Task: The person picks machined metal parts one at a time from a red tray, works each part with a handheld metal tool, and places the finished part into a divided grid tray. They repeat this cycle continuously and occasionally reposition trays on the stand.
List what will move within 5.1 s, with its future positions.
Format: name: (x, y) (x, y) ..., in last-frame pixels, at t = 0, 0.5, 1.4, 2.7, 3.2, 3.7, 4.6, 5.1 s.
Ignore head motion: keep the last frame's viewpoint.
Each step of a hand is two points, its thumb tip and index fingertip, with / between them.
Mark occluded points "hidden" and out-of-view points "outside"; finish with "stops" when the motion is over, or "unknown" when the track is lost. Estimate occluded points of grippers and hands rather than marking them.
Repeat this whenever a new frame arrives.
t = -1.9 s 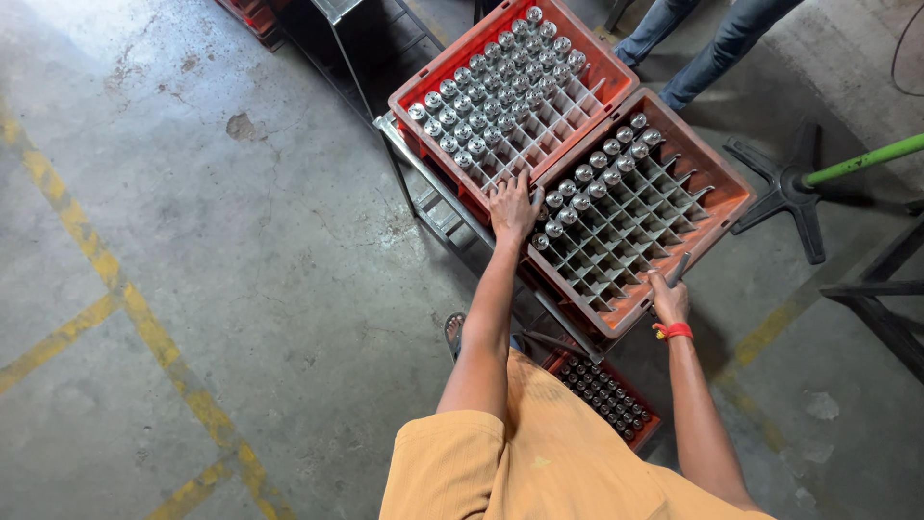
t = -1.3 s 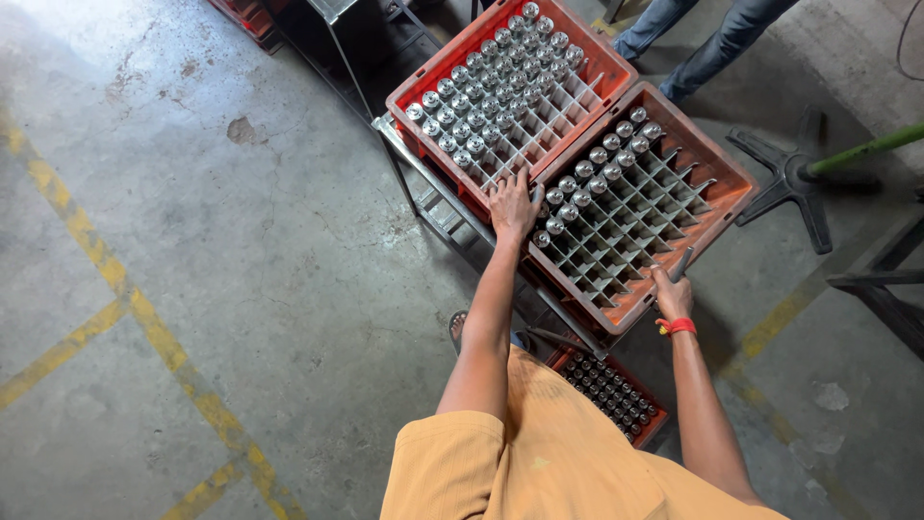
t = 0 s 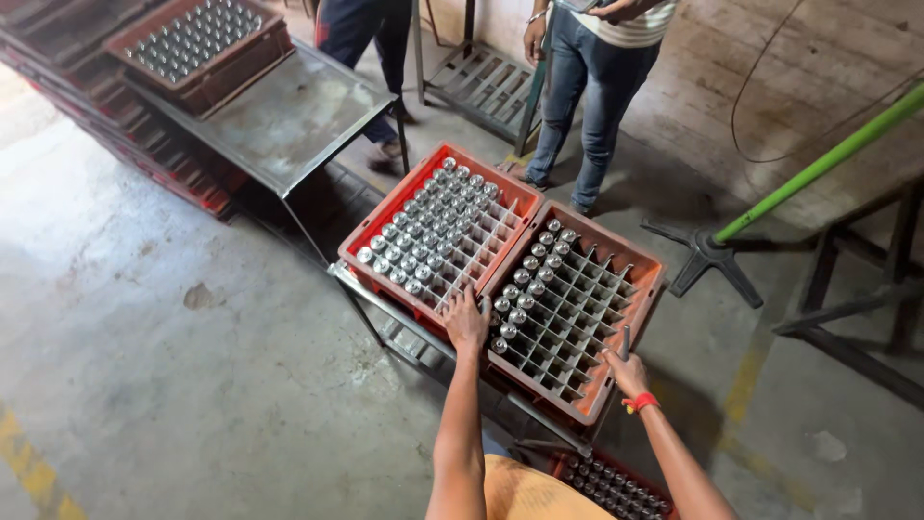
metal pin tool with rod handle: (625, 347) (627, 346) (626, 358) (660, 409) (653, 456) (499, 414) (514, 373) (584, 394)
machined steel cylinder: (413, 286) (413, 286) (413, 286) (413, 286) (413, 286) (430, 319) (459, 377) (527, 386)
left hand: (490, 290)/(468, 276) (491, 291)/(469, 276) (489, 298)/(468, 282) (477, 363)/(473, 341) (391, 324)/(408, 320) (403, 342)/(420, 341) (470, 409)/(460, 387) (530, 404)/(523, 392)
right hand: (595, 335)/(604, 361) (599, 338)/(608, 361) (599, 347)/(607, 370) (631, 392)/(640, 407) (686, 437)/(662, 431) (490, 405)/(479, 396) (478, 380)/(491, 364) (547, 400)/(556, 379)

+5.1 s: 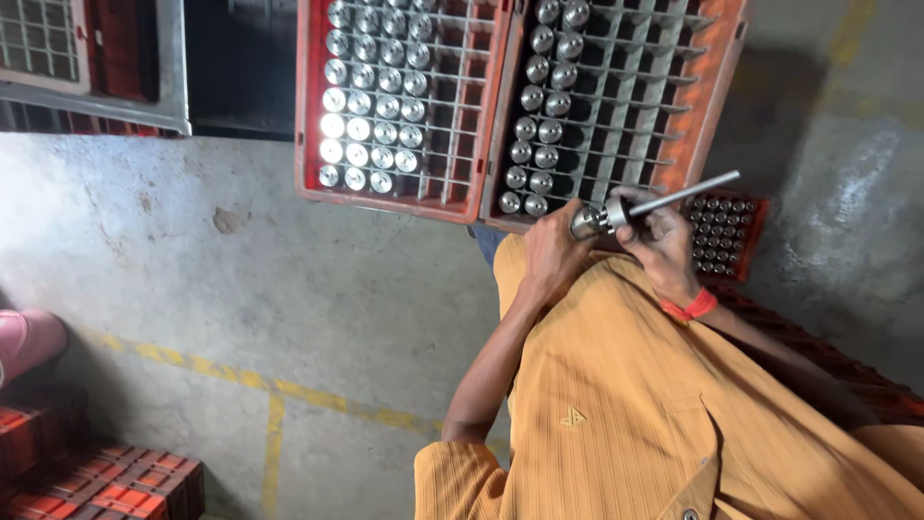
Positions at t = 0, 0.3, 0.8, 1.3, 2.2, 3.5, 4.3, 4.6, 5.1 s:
metal pin tool with rod handle: (657, 202) (656, 205) (638, 224) (700, 224) (655, 240) (696, 225) (675, 253) (649, 246) (649, 251)
machined steel cylinder: (585, 222) (595, 231) (580, 249) (561, 217) stops
machined steel cylinder: (407, 162) (407, 162) (407, 162) (407, 162) (402, 172) (600, 251) (589, 220) stops
machined steel cylinder: (410, 136) (410, 136) (410, 136) (410, 136) (410, 136) (410, 136) (410, 136) (410, 136) (390, 174)
left hand: (593, 232)/(581, 221) (611, 245)/(595, 219) (599, 269)/(582, 244) (543, 255)/(557, 210) (410, 186)/(385, 171) (609, 271)/(589, 242) (415, 177)/(403, 146) (419, 158)/(400, 136) (422, 181)/(398, 167)
right hand: (613, 229)/(617, 193) (616, 241)/(620, 205) (653, 212)/(626, 220) (737, 208)/(693, 219) (666, 211)/(650, 233) (722, 196)/(689, 224) (702, 226)/(675, 245) (668, 218)/(647, 234) (662, 220)/(643, 239)

